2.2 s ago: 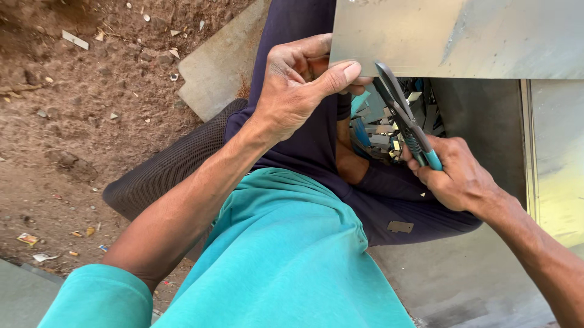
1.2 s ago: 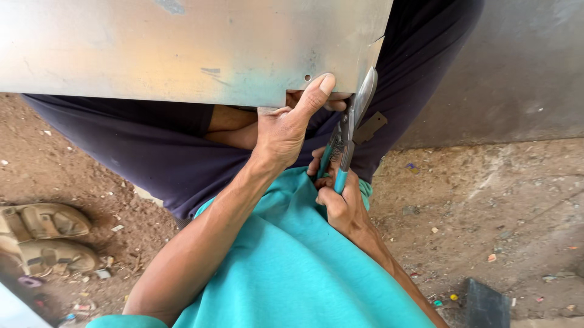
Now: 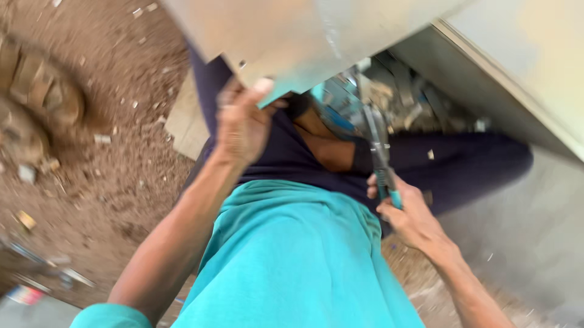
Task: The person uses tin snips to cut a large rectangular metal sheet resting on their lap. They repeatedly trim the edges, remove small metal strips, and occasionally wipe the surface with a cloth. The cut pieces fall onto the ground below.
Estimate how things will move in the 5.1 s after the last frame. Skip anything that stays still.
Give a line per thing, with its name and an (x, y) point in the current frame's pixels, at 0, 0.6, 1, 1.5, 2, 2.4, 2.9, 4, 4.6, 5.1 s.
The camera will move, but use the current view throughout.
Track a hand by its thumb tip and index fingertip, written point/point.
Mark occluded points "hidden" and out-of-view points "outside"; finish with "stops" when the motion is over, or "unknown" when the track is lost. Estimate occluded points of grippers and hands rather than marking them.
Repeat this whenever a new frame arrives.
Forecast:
tin snips with teal handles: (377, 141) (355, 94) (346, 98) (339, 94) (360, 95) (325, 121) (344, 115) (357, 204) (364, 214) (364, 214)
large rectangular metal sheet: (306, 38) (318, 26) (321, 28) (320, 32) (332, 26) (315, 35) (319, 28) outside outside hidden
left hand: (266, 85)/(268, 69) (266, 78)/(278, 69) (269, 73)/(274, 62) (274, 73)/(279, 67) (270, 76)/(275, 70) (277, 73)/(282, 69) (266, 82)/(272, 76) (313, 141)/(320, 131) (275, 100)/(285, 120) unknown
right hand: (387, 203)/(375, 179) (390, 145)/(373, 131) (363, 161)/(348, 140) (346, 147)/(342, 149) (398, 141)/(387, 135) (330, 186)/(318, 165) (356, 168)/(344, 153) (370, 221)/(386, 200) (545, 249)/(539, 248) outside

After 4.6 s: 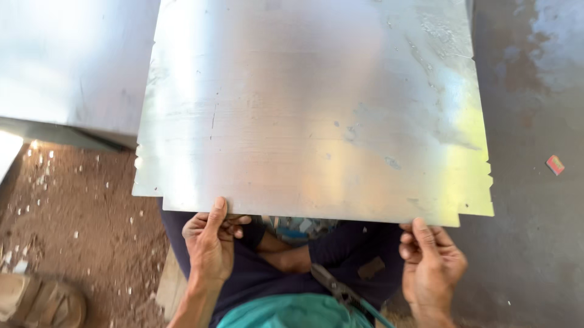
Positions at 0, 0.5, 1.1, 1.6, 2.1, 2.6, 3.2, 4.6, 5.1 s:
large rectangular metal sheet: (315, 109) outside outside hidden hidden hidden hidden hidden hidden
large rectangular metal sheet: (73, 64) (73, 64) (73, 64) (73, 64) (293, 72) (318, 136) (333, 164) (332, 174) (331, 177)
small metal ring: hidden (380, 117) (380, 117) (384, 120) (373, 139) (364, 166) stops
small dark notched metal gauge: (370, 268) (370, 268) (370, 268) (370, 268) (370, 268) (366, 271) (431, 253) hidden (447, 263)
left hand: (219, 204)/(229, 215) (261, 75)/(263, 87) outside outside (299, 78)/(289, 44) (344, 230)/(371, 184) (369, 211)/(408, 209) (367, 221)/(414, 207) (367, 209)/(406, 202)
right hand: (422, 228)/(418, 229) (406, 110)/(395, 110) (381, 138)/(380, 128) (370, 136)/(382, 121) (371, 149)/(377, 137) (374, 278)/(369, 258) (434, 257)/(440, 252) (415, 232)/(419, 229) (441, 247)/(444, 245)

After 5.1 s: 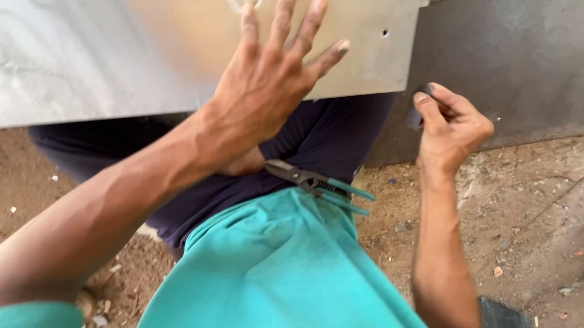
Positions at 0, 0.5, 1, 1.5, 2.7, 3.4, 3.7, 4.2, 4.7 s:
tin snips with teal handles: (306, 179) (323, 164) (340, 136) (301, 127) (330, 145) (327, 137) (331, 134) (366, 117) (354, 135)
large rectangular metal sheet: (201, 55) (282, 47) (173, 120) (148, 146) (164, 101) (166, 101) (163, 103) (142, 97) (108, 102)
small dark notched metal gauge: (420, 108) (343, 116) stops
narrow shiny metal strip: hidden hidden hidden hidden hidden hidden (318, 79) (318, 79) (302, 69)
left hand: (279, 79)/(331, 35) (294, 62)/(299, 51) (174, 190)/(170, 169) (183, 194)/(188, 177) (249, 98)/(269, 95) (250, 116)/(265, 110) (254, 122)/(267, 119) (300, 167)/(289, 172) (280, 87)/(299, 53)
right hand: (407, 85)/(412, 78) (365, 200)/(361, 174) (359, 198)/(338, 177) (314, 182)/(301, 170) (299, 210)/(292, 176) (286, 184)/(285, 180) (286, 178)/(288, 176) (367, 165)/(371, 173) (346, 192)/(344, 186)

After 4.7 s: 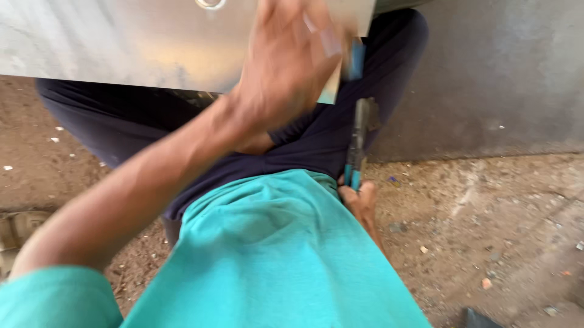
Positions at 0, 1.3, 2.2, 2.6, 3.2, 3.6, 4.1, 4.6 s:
tin snips with teal handles: (358, 144) (355, 100) (289, 108) (288, 99) (283, 101) (344, 116) (315, 111) (322, 107)
large rectangular metal sheet: (182, 44) (222, 19) (209, 38) (207, 38) (204, 30) (218, 33) (174, 35) (172, 36)
narrow shiny metal strip: (354, 59) (282, 159) stops
short shiny metal offcut: hidden hidden hidden (209, 97) (215, 108) hidden hidden hidden
left hand: (345, 63)/(378, 34) (348, 53)/(356, 56) (218, 106)/(212, 85) (213, 103)/(200, 75) (223, 116)/(222, 97) (226, 87)/(229, 75) (288, 53)/(298, 52) (261, 57)/(277, 54)
right hand: (347, 190)/(345, 185) (308, 152)/(302, 139) (324, 142)/(307, 129) (319, 123)/(316, 119) (321, 124)/(322, 124) (358, 167)/(344, 156) (297, 169)/(294, 158) (307, 170)/(302, 165)

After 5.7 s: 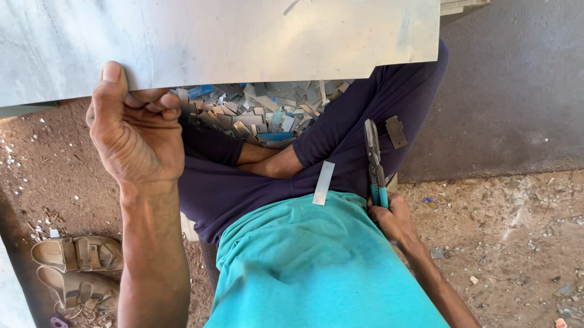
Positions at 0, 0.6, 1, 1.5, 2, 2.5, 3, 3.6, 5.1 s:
tin snips with teal handles: (375, 166) (359, 168) (333, 130) (337, 114) (332, 109) (371, 140) (379, 94) (201, 132) (219, 105)
large rectangular metal sheet: (219, 44) (260, 85) (267, 90) (270, 85) (242, 97) (259, 88) (260, 70) (170, 115) (139, 137)
left hand: (108, 72)/(128, 106) (295, 106)/(310, 105) (291, 105)/(307, 104) (305, 91)/(314, 87) (351, 75)/(351, 68) (364, 90)/(360, 78) (111, 160)/(126, 163) (172, 125)/(186, 117) (206, 94)/(220, 89)
right hand: (375, 211)/(371, 209) (391, 211)/(385, 205) (398, 178)/(386, 167) (389, 168)/(382, 155) (334, 173)/(334, 168) (398, 192)/(396, 185) (439, 121)/(428, 113) (302, 151)/(291, 146) (320, 134)/(323, 123)

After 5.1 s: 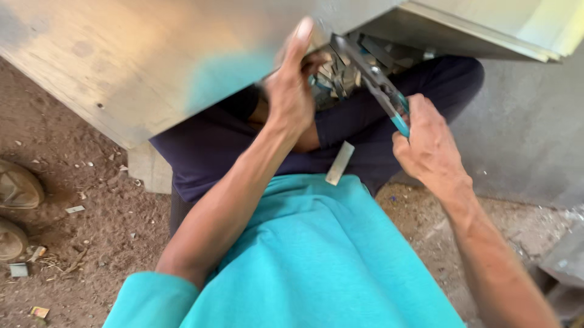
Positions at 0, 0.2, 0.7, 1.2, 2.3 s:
tin snips with teal handles: (376, 82) (385, 153) (409, 227) stops
large rectangular metal sheet: (173, 53) (188, 62) (167, 37) (214, 51) (275, 36)
small dark notched metal gauge: (428, 143) (428, 143) (428, 143) (428, 143) (439, 94)
left hand: (302, 38)/(312, 36) (352, 88)/(351, 80) (35, 71)/(30, 74) (62, 121)/(53, 127) (353, 127)/(351, 135)
right hand: (399, 137)/(404, 127) (390, 180)/(395, 181) (353, 181)/(339, 166) (355, 122)/(349, 105) (454, 120)/(464, 108)

